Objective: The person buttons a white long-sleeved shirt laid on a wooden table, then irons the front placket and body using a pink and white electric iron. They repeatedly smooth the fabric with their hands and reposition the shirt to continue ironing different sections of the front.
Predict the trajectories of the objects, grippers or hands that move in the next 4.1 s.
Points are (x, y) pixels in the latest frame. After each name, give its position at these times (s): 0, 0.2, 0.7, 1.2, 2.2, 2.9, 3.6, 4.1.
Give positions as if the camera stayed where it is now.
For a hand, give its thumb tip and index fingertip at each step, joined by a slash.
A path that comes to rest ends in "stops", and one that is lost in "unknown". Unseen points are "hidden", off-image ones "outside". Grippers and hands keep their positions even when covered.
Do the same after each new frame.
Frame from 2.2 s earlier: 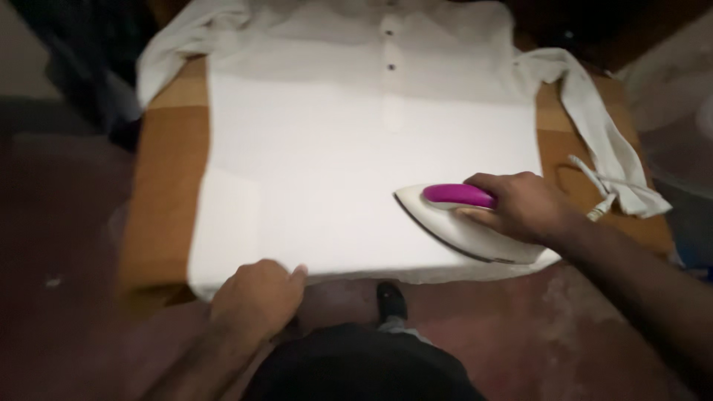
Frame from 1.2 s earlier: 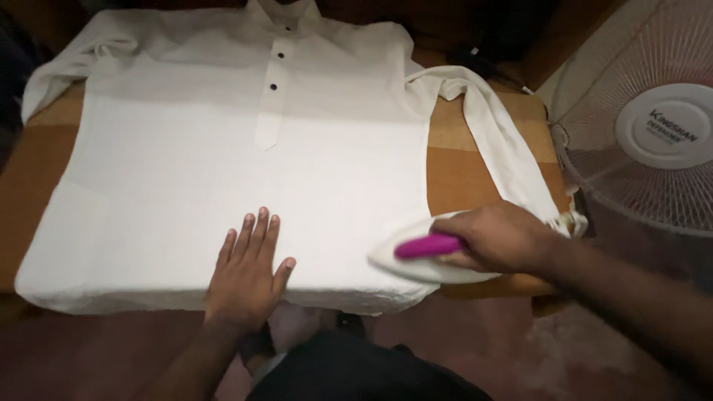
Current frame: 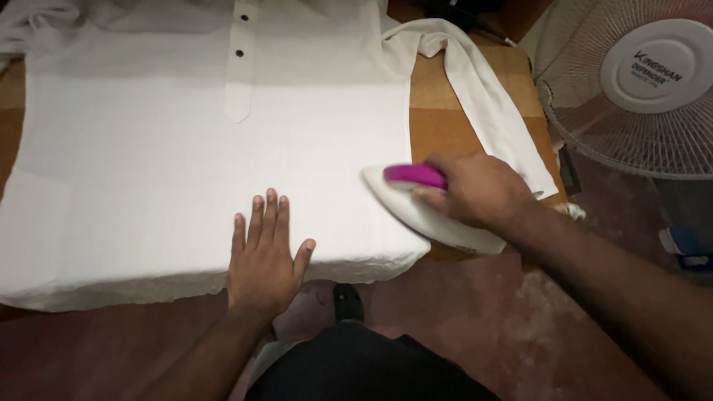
pink and white electric iron: (429, 207) (423, 191) (388, 210) (392, 205) (422, 130) (469, 98) (370, 37) (370, 37)
white long-sleeved shirt: (217, 145) (217, 145) (217, 145) (217, 145) (217, 145) (217, 145) (241, 143) (244, 140)
left hand: (309, 241)/(277, 199) (315, 244)/(273, 207) (319, 236)/(272, 200) (317, 246)/(271, 207) (312, 257)/(275, 212) (241, 208)/(206, 174) (69, 124)/outside (30, 77)/(19, 88)
right hand: (418, 196)/(429, 178) (415, 182)/(427, 162) (407, 198)/(428, 170) (394, 178)/(414, 163) (439, 98)/(449, 78) (478, 135)/(500, 118) (349, 102)/(377, 83) (377, 51)/(382, 69)

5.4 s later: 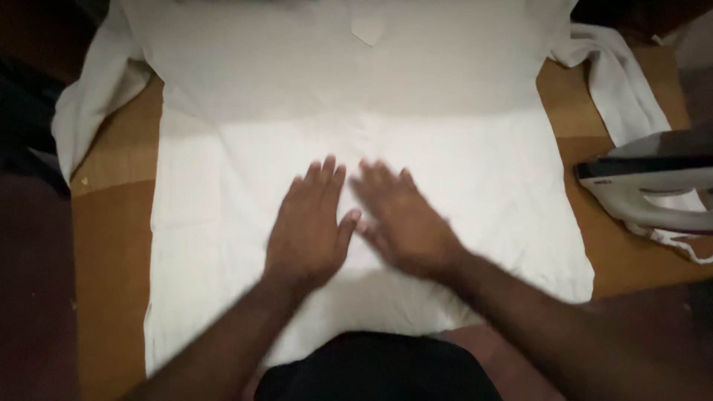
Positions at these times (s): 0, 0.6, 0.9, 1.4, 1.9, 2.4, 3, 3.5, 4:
white long-sleeved shirt: (362, 150) (373, 183) (363, 181) (354, 165) (348, 177) (332, 197) (330, 189) (328, 189) (329, 180)
left hand: (356, 213)/(338, 167) (222, 260)/(170, 223) (184, 281)/(143, 281) (146, 321)/(139, 341) (136, 359)/(129, 364) (151, 392)/(139, 391) (117, 354)/(107, 355) (106, 355)/(96, 357) (119, 360)/(114, 365)
right hand: (365, 222)/(366, 172) (533, 249)/(559, 214) (559, 269)/(580, 280) (552, 294)/(566, 303) (580, 301)/(588, 298) (554, 314)/(553, 308) (533, 330)/(533, 328) (526, 334)/(526, 330) (530, 314)/(533, 301)

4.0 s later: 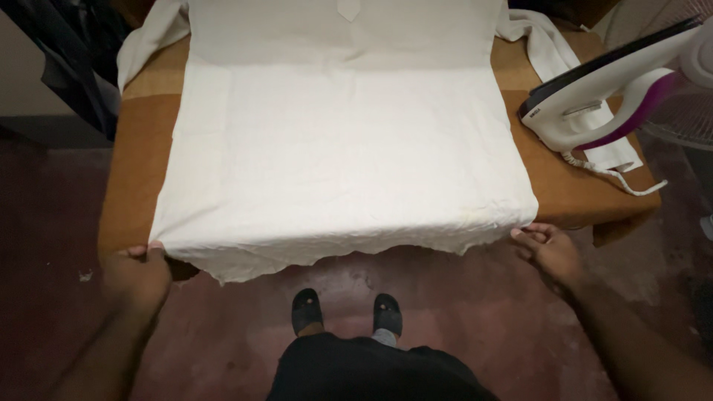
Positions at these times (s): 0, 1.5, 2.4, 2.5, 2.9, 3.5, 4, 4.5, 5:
pink and white electric iron: (607, 91) (607, 91) (607, 91) (607, 91) (607, 91) (607, 91) (607, 91) (607, 91) (624, 68)
white long-sleeved shirt: (345, 117) (350, 105) (350, 105) (350, 105) (350, 105) (350, 105) (351, 107) (387, 81) (369, 101)
left hand: (159, 247)/(152, 255) (234, 162)/(193, 128) (296, 27)/outside (328, 42)/(301, 8) (301, 42)/(261, 6) (258, 113)/(219, 80) (460, 134)/(457, 98) (503, 115)/(505, 86) (504, 132)/(502, 97)
right hand: (516, 229)/(520, 226) (467, 160)/(493, 132) (395, 41)/(411, 16) (369, 68)/(375, 39) (411, 54)/(433, 29) (523, 141)/(537, 130) (527, 158)/(535, 168) (542, 152)/(537, 160) (606, 115)/(627, 105)

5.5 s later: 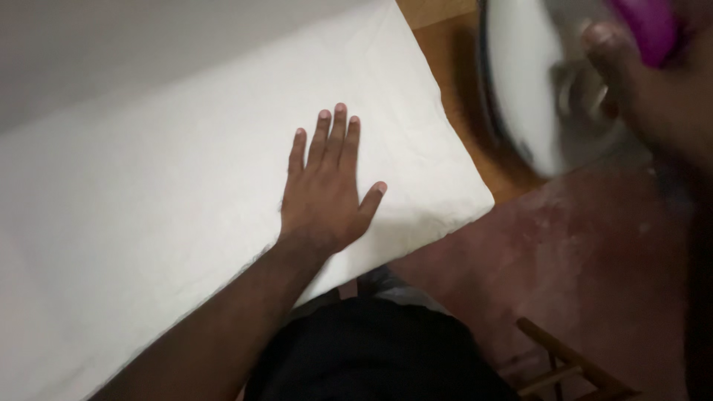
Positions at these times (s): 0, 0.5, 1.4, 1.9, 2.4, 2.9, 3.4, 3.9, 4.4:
pink and white electric iron: (563, 78) (456, 174) (422, 146) (401, 115) (347, 164) (310, 301) (293, 323) outside outside
left hand: (380, 184)/(352, 118) (356, 184)/(326, 125) (340, 193)/(308, 135) (344, 192)/(303, 132) (248, 237)/(188, 185) (126, 317)/(38, 295) (112, 335)/(35, 304) (80, 362)/outside (62, 372)/outside
right hand: (588, 35)/(605, 28) (459, 147)/(508, 139) (423, 95)/(476, 80) (417, 66)/(460, 42) (342, 106)/(386, 74) (319, 251)/(335, 199) (303, 263)/(333, 211) (265, 333)/(273, 271) (166, 317)/(192, 263)

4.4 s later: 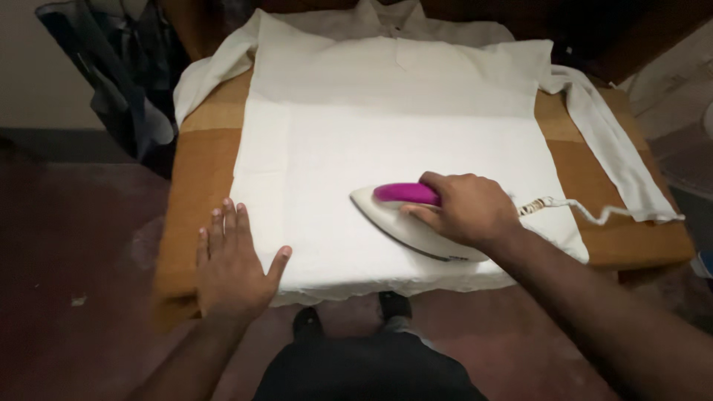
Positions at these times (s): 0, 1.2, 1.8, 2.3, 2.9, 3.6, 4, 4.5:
pink and white electric iron: (418, 219) (297, 168) (276, 214) (288, 150) (274, 129) (269, 113) (259, 182) (240, 222)
white long-sleeved shirt: (396, 150) (396, 150) (396, 150) (396, 150) (369, 160) (363, 160) (382, 144) (379, 136)
left hand: (286, 247)/(235, 206) (247, 252)/(186, 223) (234, 270)/(171, 240) (227, 273)/(170, 239) (215, 290)/(223, 274) (213, 283)/(220, 268) (226, 279)/(207, 279) (213, 282)/(185, 288)
right hand: (405, 219)/(422, 201) (278, 161)/(299, 142) (271, 223)/(288, 197) (271, 136)/(288, 113) (257, 114)/(274, 92) (249, 103)/(269, 75) (243, 173)/(270, 153) (230, 221)/(256, 198)

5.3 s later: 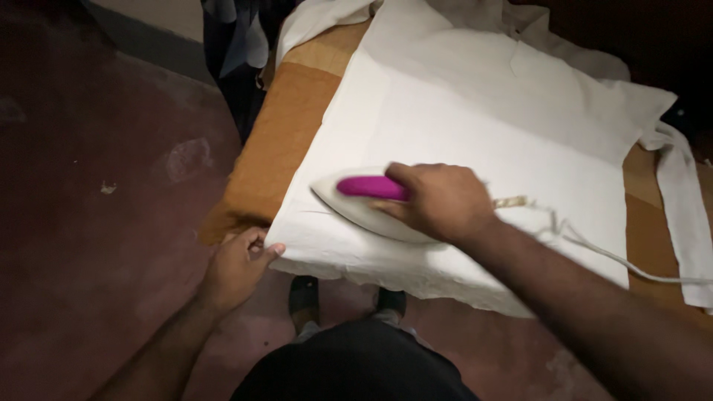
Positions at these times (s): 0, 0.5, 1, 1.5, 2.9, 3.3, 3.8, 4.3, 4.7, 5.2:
pink and white electric iron: (377, 205) (378, 209) (364, 195) (436, 167) (368, 227) (472, 215) (395, 181) (362, 229) (518, 196) (462, 175)
white long-sleeved shirt: (479, 150) (477, 149) (477, 149) (481, 147) (497, 160) (508, 159) stops
left hand: (282, 246)/(268, 246) (281, 250)/(268, 250) (282, 251)/(267, 251) (277, 250)/(264, 249) (267, 240)/(254, 238) (266, 243)/(254, 242) (313, 232)/(255, 184) (206, 194)/(179, 173) (382, 208)/(367, 156) (347, 189)/(311, 141)
right hand: (373, 213)/(391, 190) (376, 219)/(391, 196) (355, 188)/(376, 169) (424, 153)/(447, 142) (364, 232)/(369, 209) (470, 200)/(485, 192) (385, 172)/(402, 153) (362, 244)/(368, 213) (518, 175)/(536, 167) (453, 159)/(471, 151)

